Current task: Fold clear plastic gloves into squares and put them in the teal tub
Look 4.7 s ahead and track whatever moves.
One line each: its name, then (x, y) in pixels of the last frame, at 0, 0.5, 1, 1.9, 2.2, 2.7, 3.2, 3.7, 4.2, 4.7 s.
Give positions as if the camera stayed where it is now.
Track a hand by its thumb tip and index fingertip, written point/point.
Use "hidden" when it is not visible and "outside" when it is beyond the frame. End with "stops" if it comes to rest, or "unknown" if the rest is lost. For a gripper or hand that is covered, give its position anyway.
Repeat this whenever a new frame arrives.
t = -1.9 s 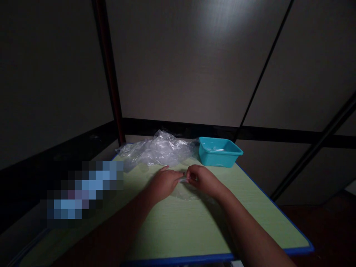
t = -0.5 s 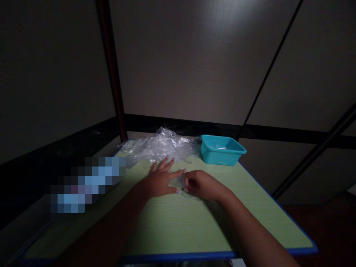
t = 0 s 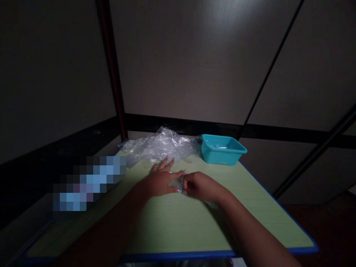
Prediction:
clear plastic glove: (187, 193) (187, 194) (189, 195) (198, 193) (197, 191) (198, 192) (197, 192) (198, 193) (204, 195) (188, 187)
left hand: (177, 192)/(183, 171) (179, 195)/(184, 171) (183, 191)/(187, 177) (186, 197)/(190, 173) (185, 198)/(189, 172) unknown
right hand: (187, 191)/(187, 192) (187, 194)/(186, 193) (187, 188)/(188, 187) (216, 229)/(208, 211) (220, 222)/(211, 204) (223, 222)/(212, 208) (225, 228)/(212, 210) (221, 232)/(211, 208) (221, 236)/(211, 208) (221, 238)/(212, 209)

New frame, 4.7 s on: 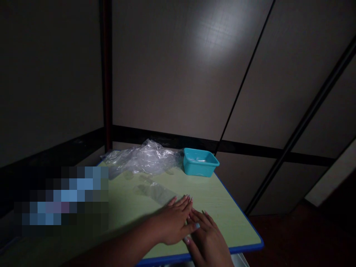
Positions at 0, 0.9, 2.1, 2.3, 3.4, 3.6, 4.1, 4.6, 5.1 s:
clear plastic glove: (166, 197) (174, 200) (158, 198) (166, 207) (164, 201) (166, 199) (158, 200) (162, 201) (164, 200)
left hand: (199, 226)/(197, 203) (171, 205)/(169, 187) (147, 190)/(138, 179) (165, 206)/(163, 186) (149, 191)/(150, 180) (156, 177)/(158, 175) (143, 203)/(141, 198) (142, 203)/(146, 201) (144, 200)/(143, 203)
right hand: (189, 241)/(185, 216) (189, 229)/(185, 206) (169, 210)/(173, 189) (170, 219)/(171, 193) (184, 203)/(178, 187) (174, 191)/(171, 175) (164, 188)/(160, 184) (167, 184)/(164, 183) (167, 185)/(166, 185)

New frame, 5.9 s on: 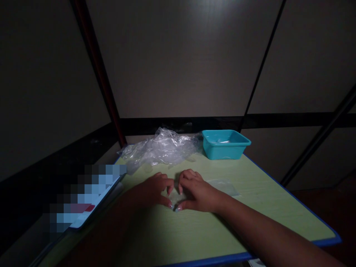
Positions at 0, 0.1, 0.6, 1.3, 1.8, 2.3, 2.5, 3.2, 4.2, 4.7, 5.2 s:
left hand: (171, 209)/(169, 196) (172, 209)/(168, 197) (173, 198)/(168, 196) (174, 196)/(170, 191) (168, 192)/(170, 190) (165, 196)/(169, 197) (160, 195)/(169, 196) (177, 209)/(180, 171) (174, 195)/(185, 194) (175, 193)/(183, 196) (167, 180)/(180, 172)
right hand: (178, 212)/(182, 193) (177, 213)/(182, 196) (182, 200)/(182, 197) (182, 195)/(183, 193) (185, 198)/(182, 195) (183, 208)/(181, 202) (184, 208)/(181, 205) (186, 201)/(179, 173) (183, 205)/(180, 174) (184, 199)/(179, 175) (182, 207)/(179, 176)

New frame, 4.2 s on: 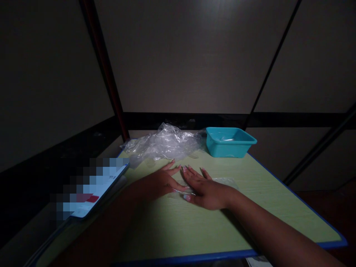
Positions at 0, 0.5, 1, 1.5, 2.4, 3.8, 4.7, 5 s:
left hand: (178, 190)/(188, 190) (178, 188)/(186, 192) (170, 175)/(183, 168) (180, 193)/(182, 167) (175, 201)/(177, 190) (182, 205)/(180, 191) (181, 199)/(179, 194) (182, 194)/(179, 186)
right hand: (186, 201)/(183, 170) (187, 194)/(182, 171) (185, 202)/(182, 172) (186, 197)/(182, 171) (189, 184)/(183, 167) (191, 215)/(184, 168) stops

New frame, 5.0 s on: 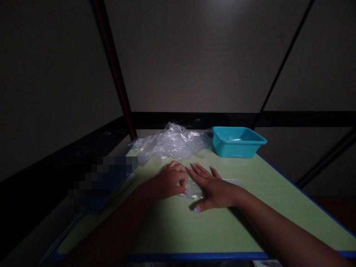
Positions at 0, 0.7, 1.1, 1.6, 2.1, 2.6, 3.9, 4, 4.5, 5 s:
left hand: (188, 193)/(185, 185) (170, 160)/(161, 145) (177, 164)/(173, 148) (191, 208)/(192, 189) (188, 199)/(189, 191) (187, 190)/(188, 190) (189, 184)/(189, 183) (189, 186)/(188, 183) (188, 184)/(186, 184) (186, 181)/(186, 183)

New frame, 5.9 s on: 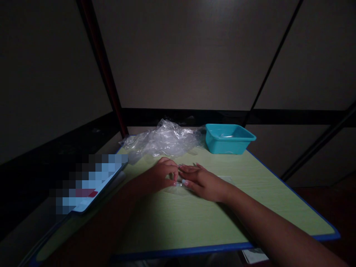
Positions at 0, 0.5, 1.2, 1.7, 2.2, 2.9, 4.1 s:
left hand: (176, 183)/(175, 182) (176, 183)/(175, 181) (174, 186)/(173, 180) (169, 178)/(172, 179) (173, 167)/(178, 158) (194, 193)/(188, 172) (191, 185)/(192, 169)
right hand: (185, 184)/(177, 177) (185, 187)/(185, 187) (186, 192)/(188, 190) (185, 196)/(184, 194) (185, 186)/(180, 183) (188, 173)/(186, 159) (190, 167)/(186, 154)

